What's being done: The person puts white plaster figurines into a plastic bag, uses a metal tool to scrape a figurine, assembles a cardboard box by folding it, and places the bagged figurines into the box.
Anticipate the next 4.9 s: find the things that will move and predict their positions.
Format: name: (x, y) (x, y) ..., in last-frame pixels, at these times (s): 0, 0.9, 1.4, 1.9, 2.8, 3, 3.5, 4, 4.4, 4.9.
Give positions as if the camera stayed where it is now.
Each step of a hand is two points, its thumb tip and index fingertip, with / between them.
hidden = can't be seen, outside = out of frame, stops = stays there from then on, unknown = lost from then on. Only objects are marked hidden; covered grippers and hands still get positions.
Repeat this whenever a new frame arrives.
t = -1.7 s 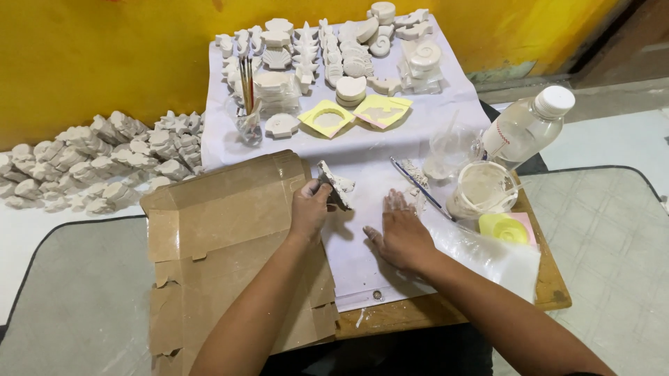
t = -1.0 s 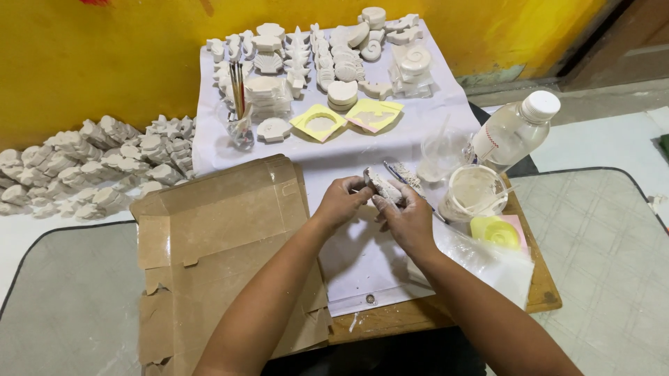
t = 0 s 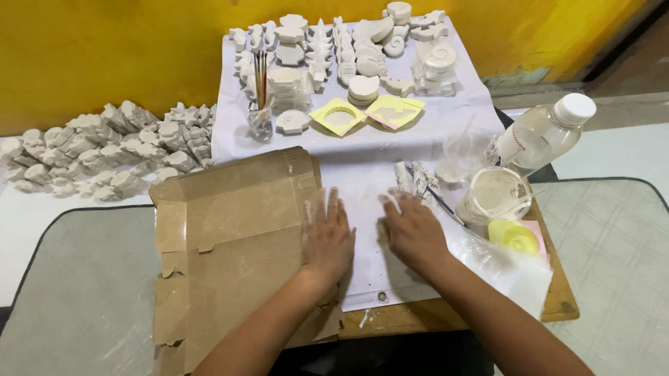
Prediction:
brown fold-up cardboard box: (247, 251) (243, 251) (242, 250) (243, 250) (242, 253) (242, 253) (248, 255) (264, 250) stops
stack of flat cardboard box blanks: (247, 254) (243, 254) (242, 253) (243, 253) (242, 256) (242, 256) (249, 258) (264, 253) (210, 183) (210, 183)
left hand: (353, 226)/(338, 202) (320, 232)/(301, 219) (307, 228)/(301, 220) (304, 228)/(299, 225) (313, 234)/(302, 226) (311, 234)/(303, 228) (320, 234)/(312, 226) (341, 233)/(329, 224) (401, 180)/(397, 156) (391, 173)/(385, 147)
right hand: (382, 218)/(382, 196) (364, 323)/(341, 289) (336, 262)/(325, 233) (343, 224)/(352, 192) (319, 228)/(327, 194) (347, 194)/(367, 172) (362, 213)/(377, 186) (367, 205)/(383, 178) (388, 167)/(376, 175) (398, 160)/(392, 152)

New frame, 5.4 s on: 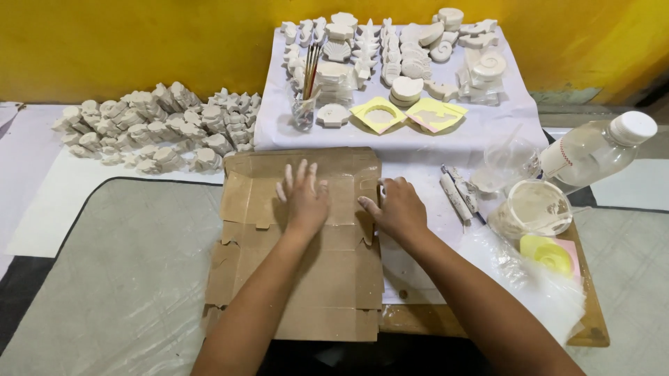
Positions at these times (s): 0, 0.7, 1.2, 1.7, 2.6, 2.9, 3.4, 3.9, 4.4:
brown fold-up cardboard box: (298, 238) (339, 231) (348, 253) (343, 250) (336, 250) (336, 250) (337, 247) (337, 228) (324, 219)
left hand: (324, 186)/(311, 166) (270, 192)/(256, 177) (268, 196)/(241, 177) (348, 160)/(349, 141) (348, 169)/(350, 162) (349, 183)/(356, 176) (347, 169)/(350, 159) (326, 153)/(328, 139) (298, 143)/(302, 130)
right hand: (365, 201)/(383, 185) (404, 177)/(405, 168) (383, 187)/(382, 174) (370, 185)/(364, 178) (367, 184)/(363, 181) (369, 185)/(365, 184) (378, 174)/(369, 181) (394, 157)/(383, 162) (386, 203)/(391, 187)

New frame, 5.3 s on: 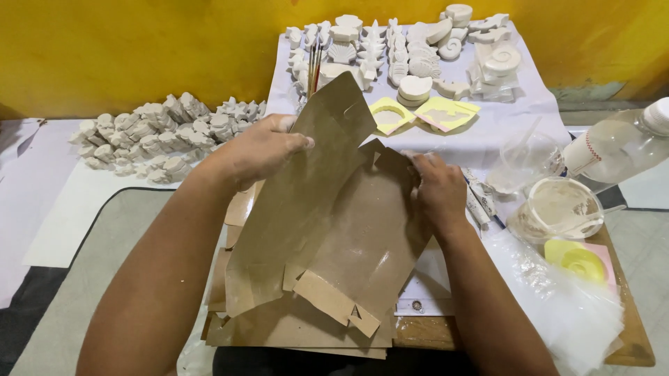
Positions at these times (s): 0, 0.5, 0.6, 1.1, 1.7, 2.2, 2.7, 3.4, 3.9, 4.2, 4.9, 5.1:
brown fold-up cardboard box: (332, 225) (334, 238) (334, 236) (325, 223) (330, 262) (337, 258) (347, 264) (352, 272) stops
left hand: (305, 142)/(304, 130) (317, 134)/(331, 155) (309, 143)/(324, 160) (304, 160)/(318, 166) (325, 175)/(331, 173) (332, 179)/(334, 174) (342, 182)/(347, 174) (345, 185)/(345, 184) (347, 189)/(343, 186) (342, 198)/(339, 200) stops
right hand: (421, 180)/(410, 160) (403, 189)/(394, 175) (399, 190)/(395, 175) (393, 160)/(392, 147) (350, 166)/(342, 161) (382, 178)/(399, 177) (377, 161)/(378, 169) (371, 163)/(360, 168) (360, 168)/(356, 178) (362, 170)/(356, 174) (368, 166)/(361, 169) (365, 166)/(362, 170)

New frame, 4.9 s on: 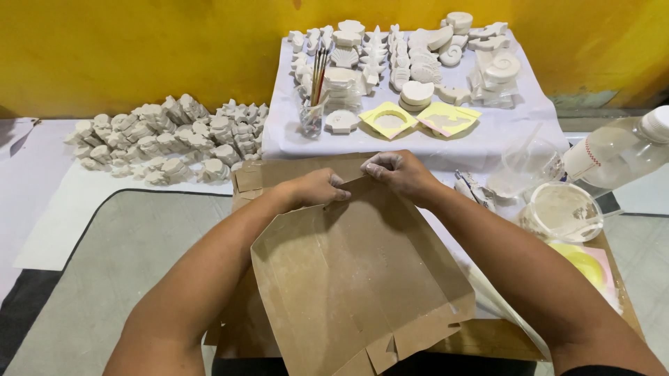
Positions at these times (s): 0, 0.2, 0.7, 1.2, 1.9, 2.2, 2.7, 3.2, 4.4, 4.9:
brown fold-up cardboard box: (350, 275) (353, 275) (356, 275) (354, 276) (348, 266) (376, 269) (374, 270) (375, 273) (371, 271) (368, 271)
left hand: (345, 196)/(344, 202) (346, 198)/(345, 203) (347, 198)/(345, 201) (345, 201)/(344, 203) (320, 179)/(319, 183) (334, 197)/(319, 188) (315, 199)/(316, 201) (378, 163)/(376, 165) (382, 167)/(387, 172) (378, 170)/(382, 182)
right hand: (370, 168)/(363, 171) (367, 169)/(363, 173) (366, 170)/(361, 173) (366, 172)/(356, 180) (404, 206)/(399, 194) (363, 186)/(365, 180) (412, 193)/(414, 180) (404, 193)/(405, 180) (397, 195)/(397, 184) (393, 191)/(390, 184)

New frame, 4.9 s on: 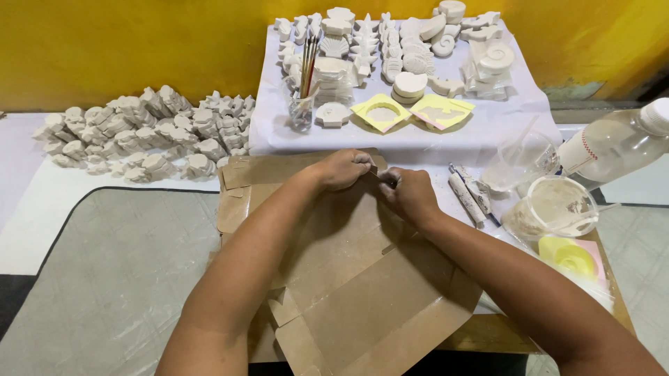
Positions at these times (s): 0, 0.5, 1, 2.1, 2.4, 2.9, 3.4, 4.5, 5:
brown fold-up cardboard box: (359, 268) (358, 269) (355, 271) (355, 269) (358, 267) (360, 270) (376, 269) (388, 267) (391, 268)
left hand: (367, 165)/(372, 177) (364, 158)/(367, 168) (366, 166)/(368, 173) (365, 169)/(361, 180) (371, 181)/(366, 185) (348, 170)/(354, 168) (336, 174)/(340, 173) (336, 198)/(333, 192) (336, 198)/(331, 191)
right hand: (383, 187)/(380, 180) (380, 187)/(379, 177) (377, 187)/(373, 179) (379, 192)/(376, 189) (376, 187)/(372, 182) (380, 176)/(373, 164) (371, 185)/(365, 162) (368, 188)/(369, 186) (363, 188)/(360, 189)

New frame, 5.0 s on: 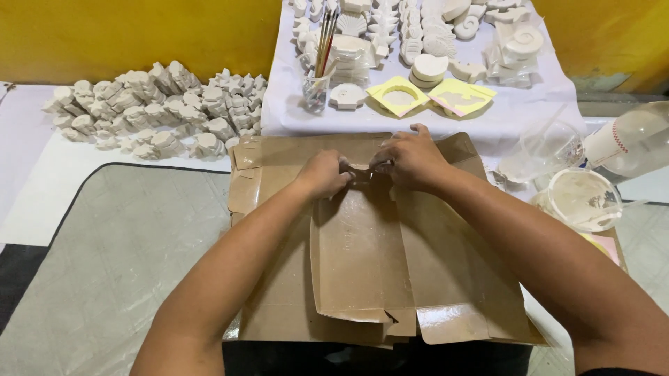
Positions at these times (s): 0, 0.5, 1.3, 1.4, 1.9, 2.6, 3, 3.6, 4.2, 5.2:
brown fold-up cardboard box: (402, 251) (403, 243) (409, 244) (410, 243) (418, 242) (419, 245) (413, 244) stops
left hand: (349, 179)/(344, 171) (348, 180)/(342, 171) (349, 179)/(344, 175) (349, 180)/(344, 176) (351, 179)/(347, 179) (352, 186)/(350, 185) (345, 192)/(345, 187) (351, 186)/(354, 181) (345, 182)/(350, 177) (346, 185)/(347, 180)
right hand: (380, 169)/(376, 169) (375, 169)/(372, 169) (377, 166)/(370, 171) (377, 167)/(371, 171) (380, 161)/(368, 167) (383, 168)/(369, 173) (378, 162)/(360, 164) (379, 172)/(371, 168) (374, 170)/(366, 170) (382, 186)/(364, 172)

